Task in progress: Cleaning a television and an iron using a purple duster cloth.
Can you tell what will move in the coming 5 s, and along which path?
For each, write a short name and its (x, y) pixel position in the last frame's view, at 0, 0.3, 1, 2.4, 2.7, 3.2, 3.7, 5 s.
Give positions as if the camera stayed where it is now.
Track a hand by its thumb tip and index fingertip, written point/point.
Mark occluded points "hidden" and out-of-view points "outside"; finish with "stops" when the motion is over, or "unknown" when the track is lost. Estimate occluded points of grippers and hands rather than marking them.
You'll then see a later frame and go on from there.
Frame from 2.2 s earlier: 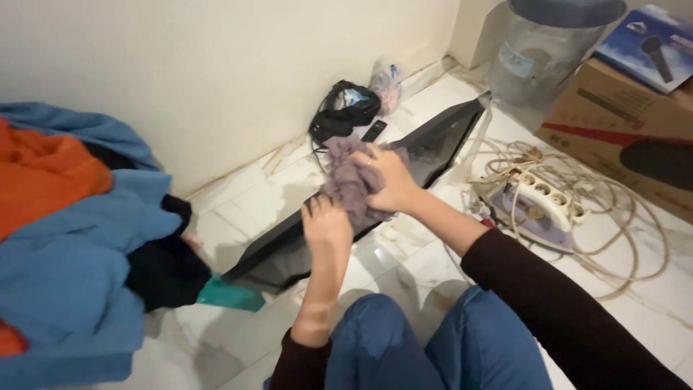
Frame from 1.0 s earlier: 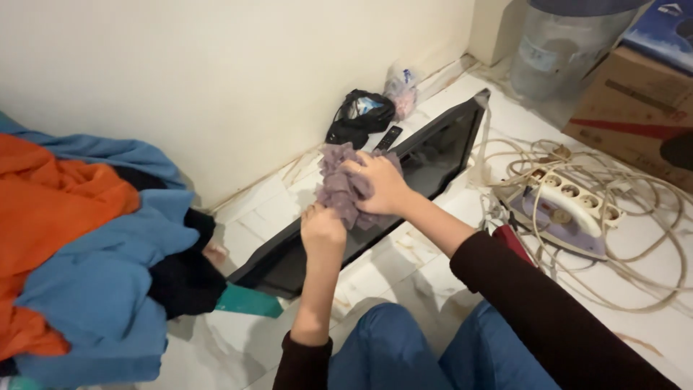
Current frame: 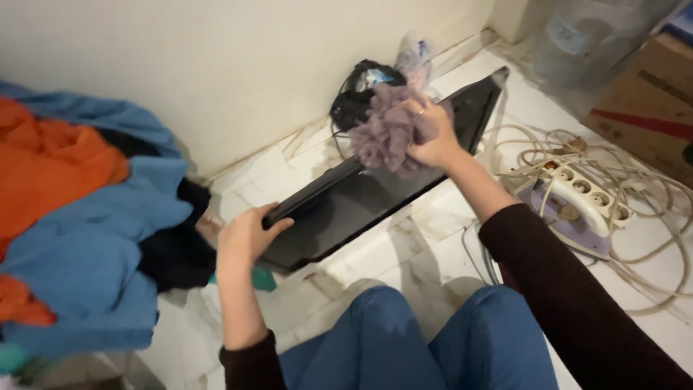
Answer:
purple ruffled duster cloth: (394, 130) (397, 128) (333, 204) (358, 215) (341, 289) (338, 207) (417, 175) (522, 310)
left hand: (291, 221)/(275, 204) (280, 213)/(280, 209) (276, 218)/(279, 203) (291, 229)/(274, 210) (286, 224)/(269, 210) (284, 221)/(271, 206) (286, 221)/(271, 208) (383, 238)/(369, 215)
right hand: (401, 140)/(397, 108) (403, 140)/(398, 105) (337, 231)/(320, 227) (369, 234)/(365, 212) (356, 316)/(349, 290) (345, 228)/(337, 213) (416, 190)/(426, 163) (504, 328)/(548, 317)

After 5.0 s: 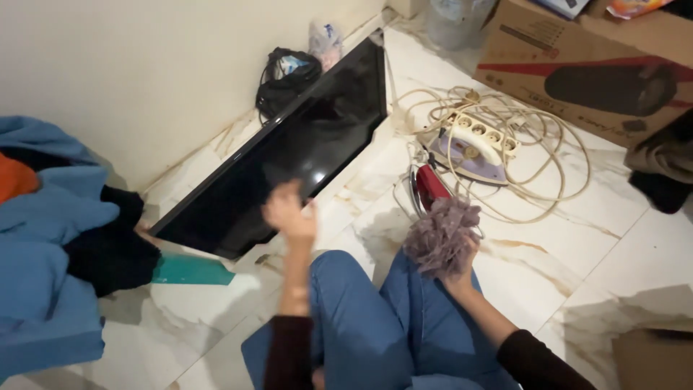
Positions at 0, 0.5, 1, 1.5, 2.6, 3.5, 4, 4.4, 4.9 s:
purple ruffled duster cloth: (442, 236) (447, 242) (445, 244) (454, 308) (462, 244) (470, 266) (488, 270) (519, 243) (499, 236)
red clothes iron: (429, 191) (434, 185) (417, 177) (364, 191) (385, 225) (401, 221) (386, 233) (401, 251) (413, 265)
left hand: (311, 198)/(293, 179) (444, 192)/(445, 198) (433, 180)/(420, 173) (390, 214)/(370, 200) (401, 267)/(385, 258) (416, 263)/(403, 243) (401, 272)/(376, 261) (394, 290)/(377, 275) (412, 297)/(405, 288)
right hand: (431, 256)/(460, 235) (436, 257)/(454, 239) (446, 261)/(459, 243) (451, 312)/(449, 290) (455, 271)/(467, 245) (482, 281)/(488, 266) (512, 298)/(507, 271) (528, 258)/(542, 232) (501, 245)/(502, 206)

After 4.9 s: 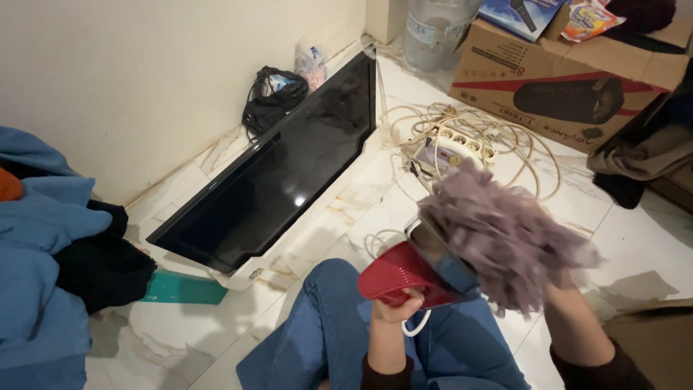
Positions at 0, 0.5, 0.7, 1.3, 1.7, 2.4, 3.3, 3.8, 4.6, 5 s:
purple ruffled duster cloth: (500, 236) (505, 244) (498, 240) (497, 245) (514, 220) (583, 208) (548, 234) (529, 219) (434, 258) (461, 234)
red clothes iron: (417, 271) (410, 257) (418, 252) (422, 251) (430, 261) (442, 242) (399, 260) (391, 255) (357, 245) (364, 234)
left hand: (417, 303)/(410, 294) (411, 297)/(395, 283) (418, 295)/(401, 281) (428, 294)/(410, 279) (434, 297)/(420, 283) (454, 281)/(449, 269) (379, 264)/(391, 286) (365, 244)/(369, 246) (367, 245)/(380, 226) (370, 246)/(364, 235)
right hand: (503, 245)/(501, 209) (514, 251)/(512, 223) (499, 244)/(501, 215) (494, 242)/(495, 218) (572, 204)/(526, 189) (569, 237)/(587, 221) (583, 274)/(563, 220) (544, 224)/(553, 206) (446, 284)/(448, 256) (471, 257)/(472, 228)

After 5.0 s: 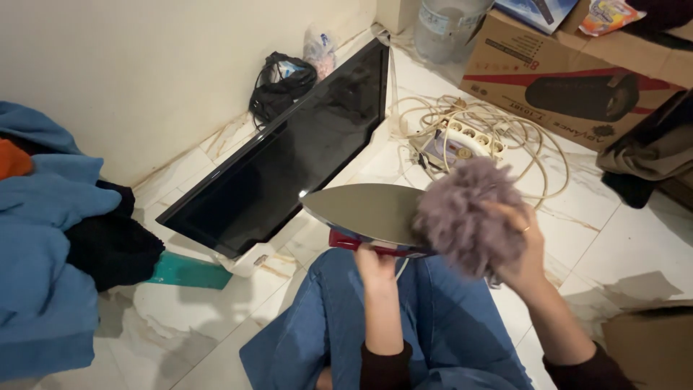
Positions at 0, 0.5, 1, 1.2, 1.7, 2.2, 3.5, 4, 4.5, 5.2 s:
purple ruffled duster cloth: (471, 219) (503, 214) (460, 219) (447, 229) (439, 215) (451, 209) (463, 247) (474, 242) (583, 170) (465, 225)
red clothes iron: (370, 220) (384, 214) (417, 176) (425, 160) (428, 142) (400, 188) (369, 216) (369, 228) (391, 243) (415, 286)
left hand: (377, 232)/(371, 221) (384, 235)/(364, 232) (438, 244)/(424, 227) (442, 241)/(434, 224) (434, 241)/(426, 221) (438, 237)/(424, 212) (355, 271)/(354, 241) (320, 283)/(336, 240) (331, 276)/(355, 231) (330, 270)/(359, 226)
right hand: (480, 241)/(483, 212) (504, 226)/(514, 201) (478, 254)/(485, 210) (469, 250)/(462, 227) (455, 246)/(451, 216) (462, 227)/(466, 201) (476, 258)/(480, 230) (471, 250)/(458, 232) (463, 220)/(443, 197) (467, 206)/(456, 207)

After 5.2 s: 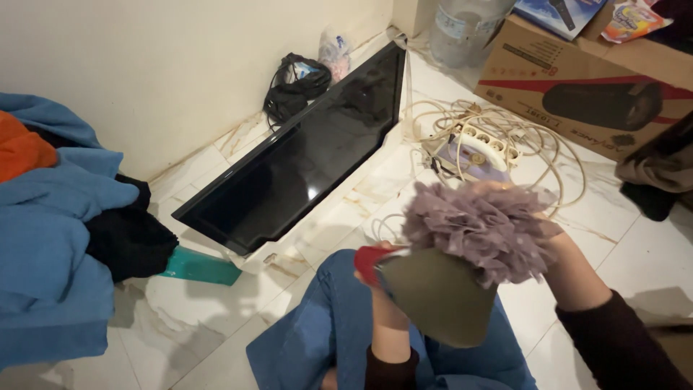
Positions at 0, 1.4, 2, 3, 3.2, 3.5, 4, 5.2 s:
purple ruffled duster cloth: (480, 231) (465, 266) (601, 211) (588, 229) (493, 228) (546, 184) (507, 246) (492, 210)
red clothes iron: (427, 290) (383, 230) (423, 241) (427, 232) (406, 235) (425, 232) (415, 260) (411, 258)
left hand: (342, 271)/(372, 228) (334, 275)/(354, 242) (403, 286)/(389, 247) (459, 265)/(425, 250) (466, 262)/(433, 250) (465, 263)/(432, 246) (447, 308)/(426, 269) (360, 292)/(377, 251)
right hand: (482, 211)/(471, 212) (479, 248)/(461, 255) (636, 208)/(599, 177) (552, 253)/(570, 243) (499, 251)/(500, 237) (546, 197)/(562, 187) (571, 243)/(531, 224) (488, 222)/(492, 192)

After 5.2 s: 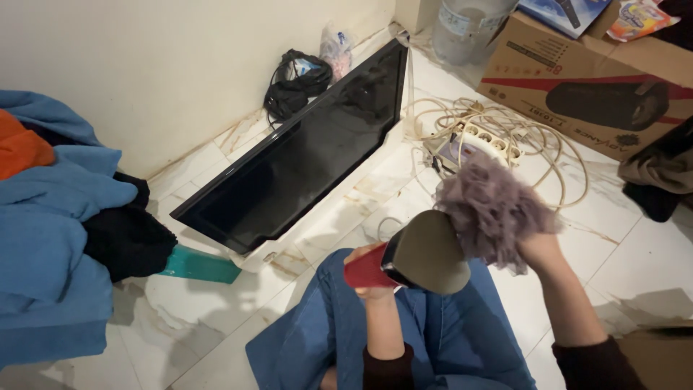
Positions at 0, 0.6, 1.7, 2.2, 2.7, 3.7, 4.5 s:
purple ruffled duster cloth: (493, 210) (474, 230) (490, 231) (430, 233) (438, 258) (444, 253) (446, 263)
red clothes iron: (412, 258) (396, 261) (405, 239) (413, 165) (382, 203) (362, 217) (392, 224)
left hand: (361, 292)/(377, 251) (349, 294)/(359, 251) (389, 278)/(389, 251) (391, 241)/(400, 231) (388, 238)/(389, 220) (365, 232)/(373, 221) (390, 288)/(390, 247)
right hand: (489, 223)/(493, 192) (486, 265)/(482, 206) (476, 246)/(477, 217) (459, 243)/(462, 207) (444, 272)/(447, 239) (453, 265)/(452, 240) (464, 258)/(452, 237)

